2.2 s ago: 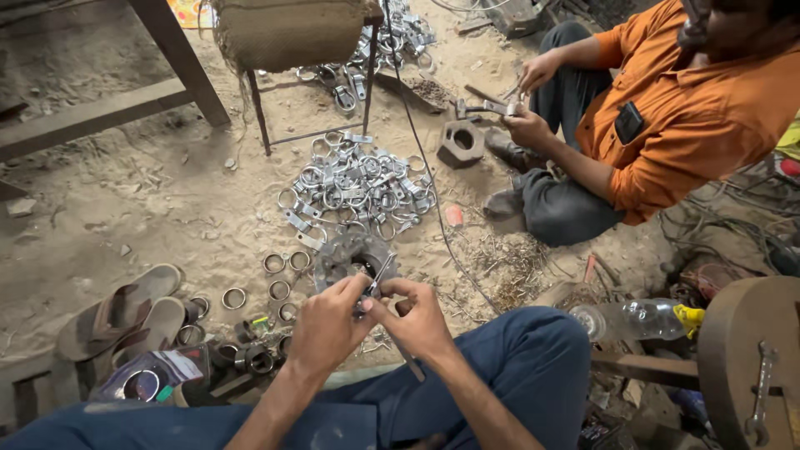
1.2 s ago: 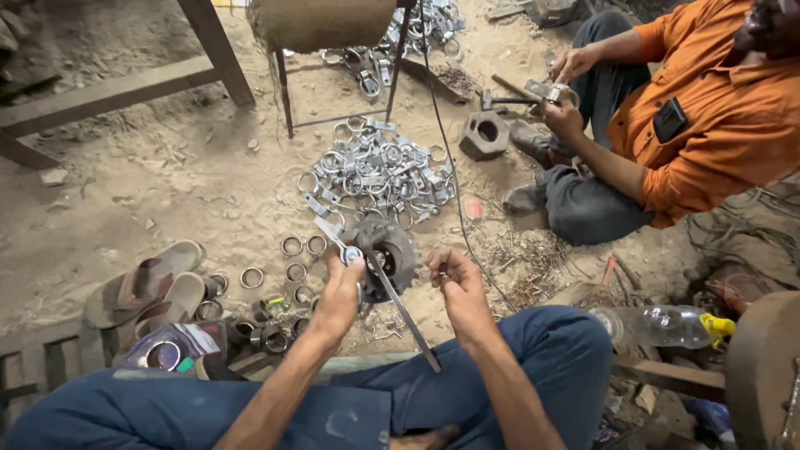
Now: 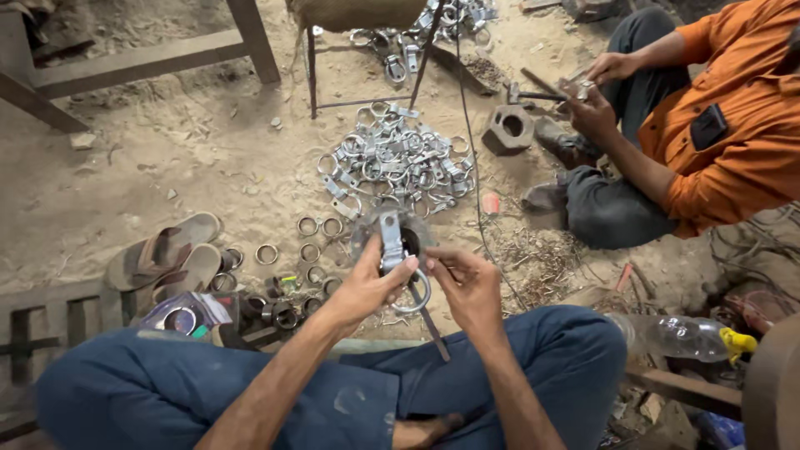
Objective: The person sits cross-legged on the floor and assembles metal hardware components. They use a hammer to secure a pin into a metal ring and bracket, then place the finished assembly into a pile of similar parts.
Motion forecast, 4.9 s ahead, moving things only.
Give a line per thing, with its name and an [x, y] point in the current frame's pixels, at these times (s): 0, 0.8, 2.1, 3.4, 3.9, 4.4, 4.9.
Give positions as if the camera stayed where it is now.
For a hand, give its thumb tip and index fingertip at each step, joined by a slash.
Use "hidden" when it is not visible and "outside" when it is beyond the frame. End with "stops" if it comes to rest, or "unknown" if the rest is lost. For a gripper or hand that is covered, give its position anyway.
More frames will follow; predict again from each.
silver metal ring and bracket assembly: [398, 260] [399, 270] [399, 268] [414, 278] [420, 267] [329, 211] [363, 233]
left hand: [413, 263]/[409, 241] [399, 252]/[397, 251] [397, 254]/[401, 244] [418, 280]/[425, 255] [423, 271]/[422, 243] [315, 193]/[336, 205] [374, 241]/[370, 242]
right hand: [429, 261]/[426, 249] [416, 282]/[415, 266] [415, 280]/[414, 265] [429, 271]/[428, 282] [445, 264]/[432, 263] [439, 260]/[438, 247] [594, 305]/[589, 291]

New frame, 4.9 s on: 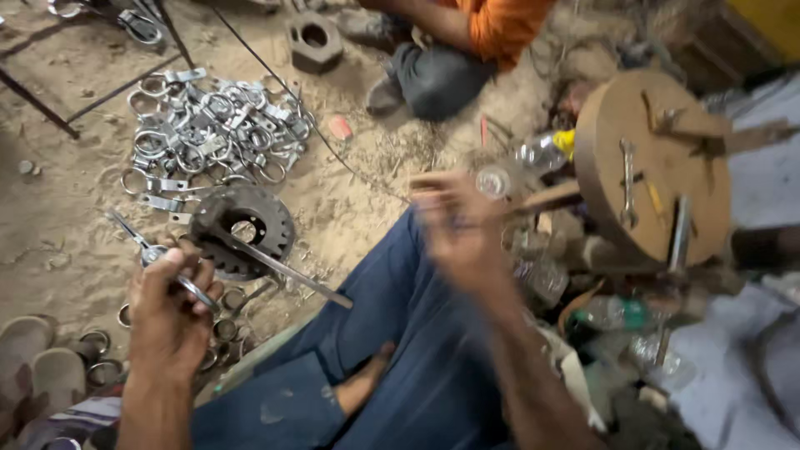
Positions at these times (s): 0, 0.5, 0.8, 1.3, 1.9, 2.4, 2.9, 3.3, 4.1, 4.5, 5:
silver metal ring and bracket assembly: [160, 259] [160, 282] [186, 273] [251, 267] [266, 276] [224, 258] [236, 261] [290, 299] [228, 254] [292, 294] [190, 260]
steel wrench: [629, 183] [617, 200] [591, 170] [253, 230] [254, 241] [241, 237] [260, 226] [269, 277] [254, 229] [270, 272] [219, 244]
left hand: [179, 259]/[178, 262] [172, 290]/[174, 267] [216, 282]/[222, 269] [256, 283]/[257, 266] [263, 296]/[264, 277] [230, 277]/[232, 257] [235, 285]/[243, 261] [280, 325]/[288, 304] [229, 281]/[227, 257] [284, 316]/[289, 293] [217, 273]/[200, 241]
right hand: [420, 196]/[414, 183] [589, 240]/[621, 234] [579, 215]/[583, 210] [281, 172]/[267, 163] [275, 188]/[262, 177] [273, 198]/[265, 196] [303, 161]/[299, 185] [270, 211]/[283, 232] [290, 165]/[288, 192] [268, 214]/[279, 232] [265, 200]/[268, 220]

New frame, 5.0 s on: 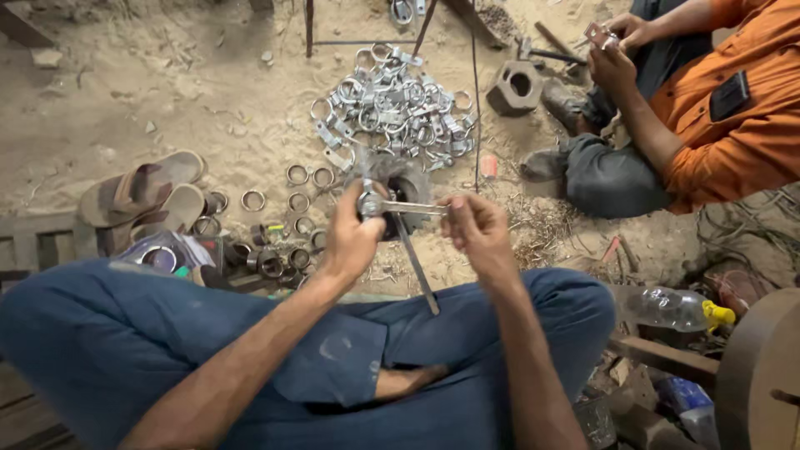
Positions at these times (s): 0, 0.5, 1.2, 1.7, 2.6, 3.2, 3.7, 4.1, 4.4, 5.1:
silver metal ring and bracket assembly: [370, 202] [404, 279] [414, 268] [372, 208] [375, 209] [398, 319] [403, 317] [403, 271] [402, 246] [404, 295]
steel wrench: [415, 207] [435, 246] [445, 242] [415, 210] [444, 210] [426, 275] [431, 274] [444, 242] [447, 227] [424, 268]
left hand: [380, 225]/[384, 195] [391, 291]/[397, 278] [407, 273]/[411, 257] [384, 239]/[389, 203] [389, 234]/[393, 221] [379, 335]/[395, 321] [388, 331]/[403, 314] [396, 286]/[404, 271] [395, 266]/[402, 247] [392, 308]/[404, 292]
right hand: [457, 198]/[443, 214] [470, 205]/[457, 225] [466, 202]/[456, 209] [458, 198]/[440, 206] [499, 197]/[478, 211] [432, 229]/[430, 253] [438, 228]/[432, 248] [478, 203]/[463, 225] [490, 192]/[474, 218] [444, 215]/[438, 240]

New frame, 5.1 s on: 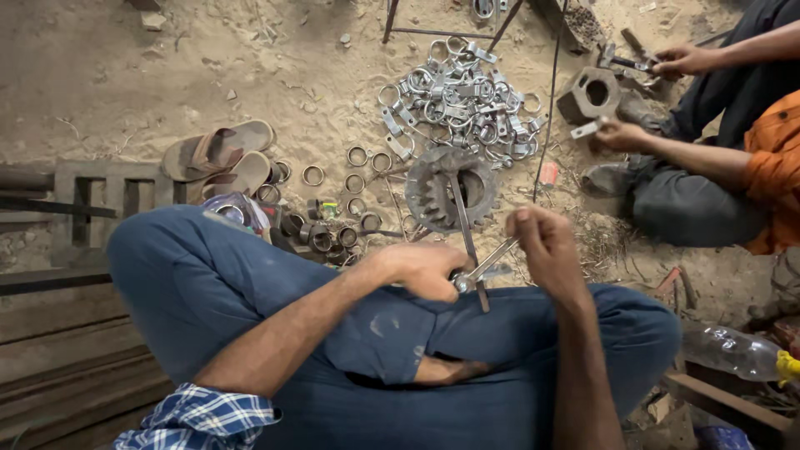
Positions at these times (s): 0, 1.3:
silver metal ring and bracket assembly: [465, 283] [474, 238]
steel wrench: [492, 259] [515, 232]
left hand: [452, 293]/[464, 280] [474, 250]/[482, 225]
right hand: [523, 209]/[511, 233] [569, 197]/[549, 220]

